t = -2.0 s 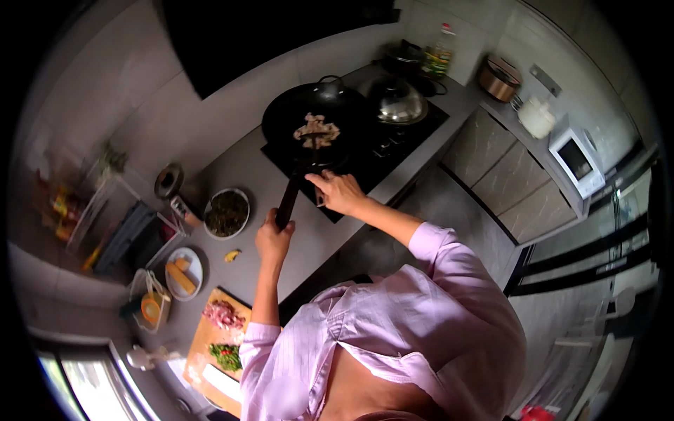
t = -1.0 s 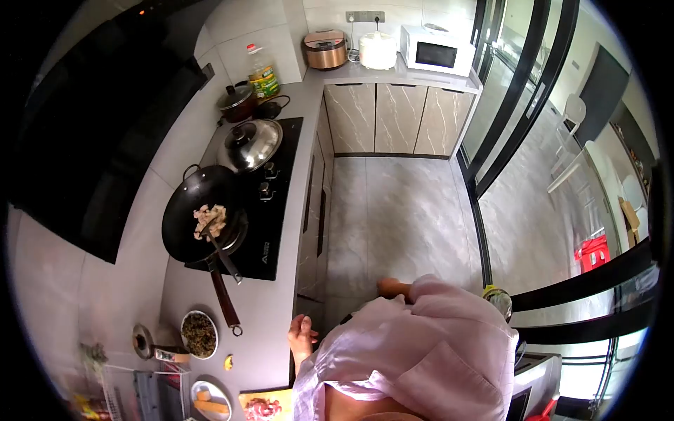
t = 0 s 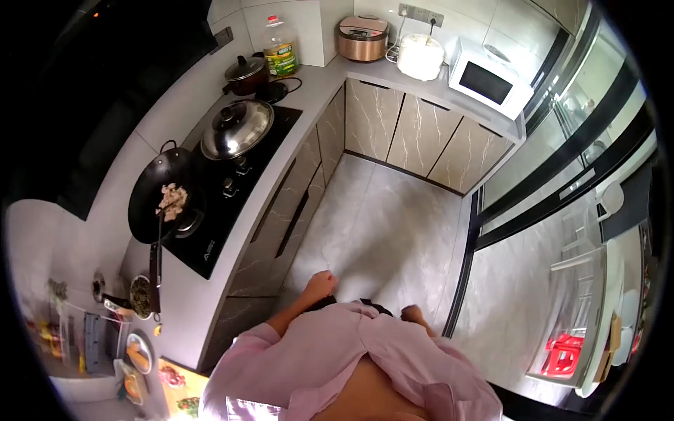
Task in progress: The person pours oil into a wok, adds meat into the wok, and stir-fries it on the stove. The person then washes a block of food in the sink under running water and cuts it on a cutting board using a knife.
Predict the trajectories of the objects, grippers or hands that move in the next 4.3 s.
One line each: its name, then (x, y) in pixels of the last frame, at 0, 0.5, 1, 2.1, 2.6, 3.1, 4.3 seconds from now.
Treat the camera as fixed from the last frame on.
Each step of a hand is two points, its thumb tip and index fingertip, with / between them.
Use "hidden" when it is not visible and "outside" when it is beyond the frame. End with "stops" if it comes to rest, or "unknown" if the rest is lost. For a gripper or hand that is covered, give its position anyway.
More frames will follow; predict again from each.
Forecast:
steel cleaver: outside outside outside outside outside outside (173, 336)
left hand: (335, 277)/(333, 282) (302, 283)/(300, 284) (338, 242)/(336, 247) (316, 354)/(321, 357) outside outside (140, 358)/(146, 360)
right hand: (401, 318)/(403, 319) (413, 304)/(413, 304) (420, 264)/(420, 263) (362, 274)/(361, 274) (293, 326)/(293, 326) (222, 400)/(229, 401) (192, 356)/(194, 357)

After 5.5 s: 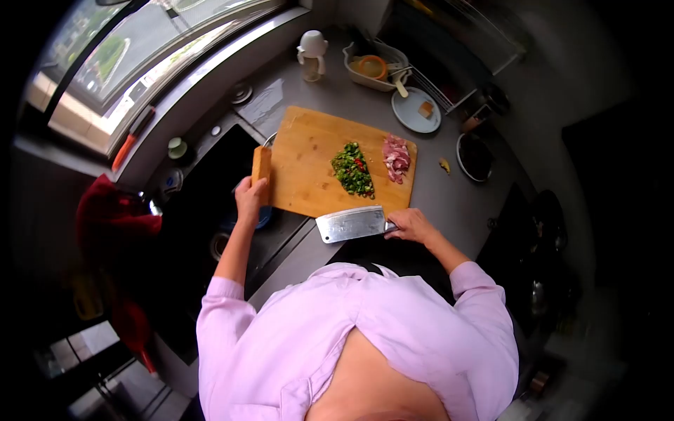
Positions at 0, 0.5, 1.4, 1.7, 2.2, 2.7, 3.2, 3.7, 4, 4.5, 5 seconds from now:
steel cleaver: (353, 224) (356, 226) (356, 224) (313, 208) (299, 197) stops
long orange-brown food block: (261, 174) (243, 189) (248, 241) (249, 246) (248, 250) (232, 273) (186, 305) (163, 304) (158, 291) (167, 282) (167, 278)
left hand: (264, 181)/(264, 179) (248, 196)/(249, 192) (258, 245)/(254, 237) (248, 239)/(253, 240) (237, 250)/(249, 242) (225, 275)/(225, 262) (163, 299)/(182, 290) (140, 298)/(158, 288) (135, 284)/(153, 276) (139, 265)/(144, 261) (141, 265)/(144, 264)
right hand: (388, 237)/(393, 222) (393, 227)/(398, 212) (396, 227)/(393, 215) (354, 225)/(354, 214) (400, 118)/(404, 112) (418, 96)/(416, 98) (192, 237)/(175, 220) (164, 234)/(157, 225) (169, 238)/(154, 226) (166, 290)/(172, 291) (162, 286)/(167, 282)

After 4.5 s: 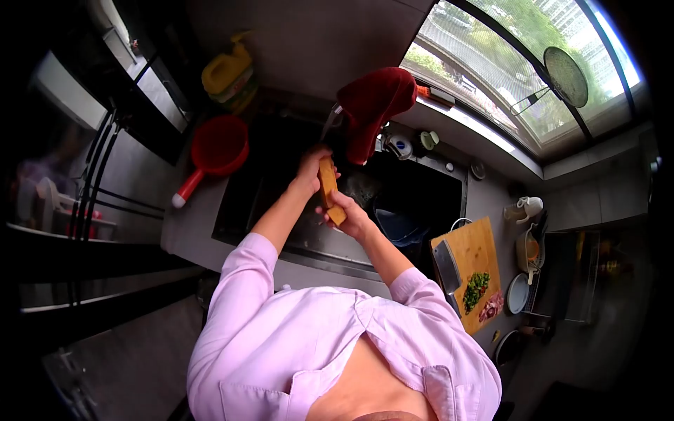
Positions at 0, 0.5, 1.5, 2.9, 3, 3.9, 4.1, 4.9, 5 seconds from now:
long orange-brown food block: (331, 191) (328, 185) (318, 172) (320, 168) (321, 167) (289, 165) (292, 155) (299, 165) (298, 166)
left hand: (327, 148)/(329, 151) (317, 146)/(320, 149) (316, 160)/(323, 162) (322, 179)/(313, 176) (324, 182)/(311, 180) (299, 162)/(305, 168) (301, 157)/(300, 163) (306, 167)/(308, 177) (304, 171)/(307, 178)
right hand: (329, 195)/(322, 199) (322, 186)/(324, 188) (318, 165)/(314, 173) (316, 165)/(318, 172) (318, 159)/(317, 168) (313, 155)/(317, 161) (308, 153)/(304, 155) (314, 168)/(315, 166) (314, 163)/(312, 163)

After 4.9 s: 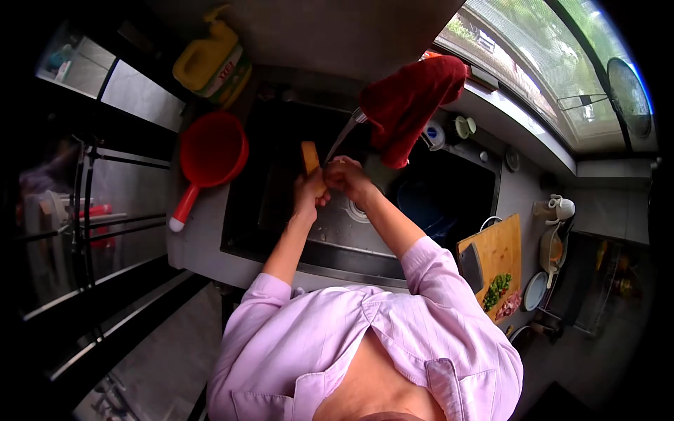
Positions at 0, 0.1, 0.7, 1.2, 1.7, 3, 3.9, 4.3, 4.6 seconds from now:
steel cleaver: (472, 269) (472, 269) (472, 269) (472, 269) (472, 269) (472, 269) (478, 282) (478, 287) (478, 292)
long orange-brown food block: (312, 164) (310, 165) (323, 166) (327, 172) (326, 200) (400, 238) (492, 253) stops
left hand: (320, 167)/(323, 176) (317, 171)/(321, 178) (321, 192)/(314, 174) (327, 150)/(337, 167) (333, 207)/(329, 203) (385, 250)/(381, 238) (481, 255)/(481, 242) (486, 257)/(489, 248) (486, 253)/(486, 245)
right hand: (330, 165)/(331, 162) (329, 160)/(327, 160) (326, 151)/(328, 152) (336, 145)/(336, 140) (367, 160)/(358, 147) (492, 252)/(493, 240) (474, 312)/(478, 307) (464, 316)/(479, 296) (464, 323)/(475, 307)

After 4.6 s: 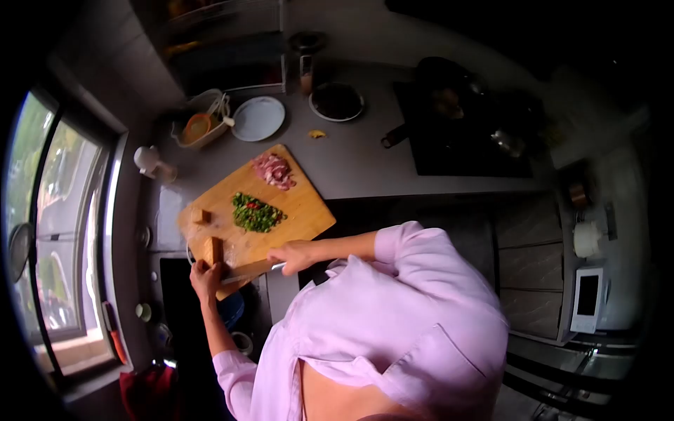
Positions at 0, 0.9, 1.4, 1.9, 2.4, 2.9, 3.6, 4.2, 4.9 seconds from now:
metal spatula: hidden hidden hidden hidden hidden (458, 112) (486, 121) (448, 118) (449, 115)
steel cleaver: (244, 276) (240, 213) (243, 219) (252, 248) stops
left hand: (214, 264)/(207, 268) (219, 266)/(208, 265) (220, 265)/(209, 266) (215, 265)/(206, 267) (215, 272)/(194, 265) (296, 225)/(291, 218) (394, 151)/(386, 132) stops
right hand: (287, 271)/(268, 258) (263, 228)/(266, 228) (272, 237)/(273, 232) (290, 254)/(282, 244) (367, 205)/(363, 191) (454, 129)/(458, 129) (522, 120)/(518, 123) (442, 148)/(440, 138) (444, 162)/(448, 147)

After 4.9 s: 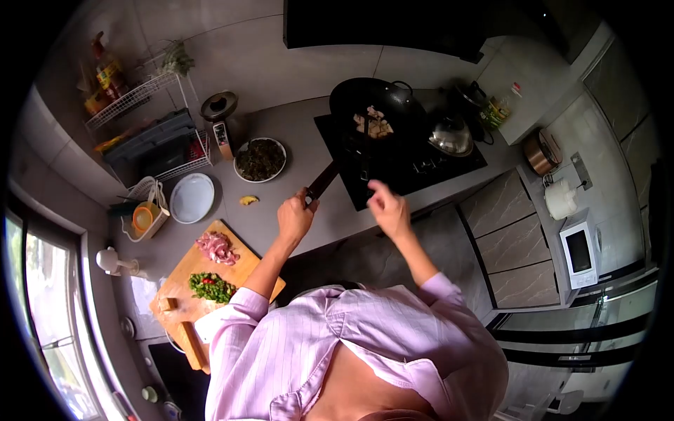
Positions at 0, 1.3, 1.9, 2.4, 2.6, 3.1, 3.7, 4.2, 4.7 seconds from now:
metal spatula: (364, 148) (401, 134) (403, 125) (397, 106) (384, 126) (426, 135) (396, 130) (404, 130) (416, 120)
right hand: (371, 200)/(371, 183) (437, 108)/(436, 119) (434, 119)/(428, 129) (418, 104)/(412, 109) (395, 142)/(393, 143) (455, 99)/(453, 105) (431, 126)/(427, 129) (436, 115)/(433, 120) (450, 112)/(446, 116)

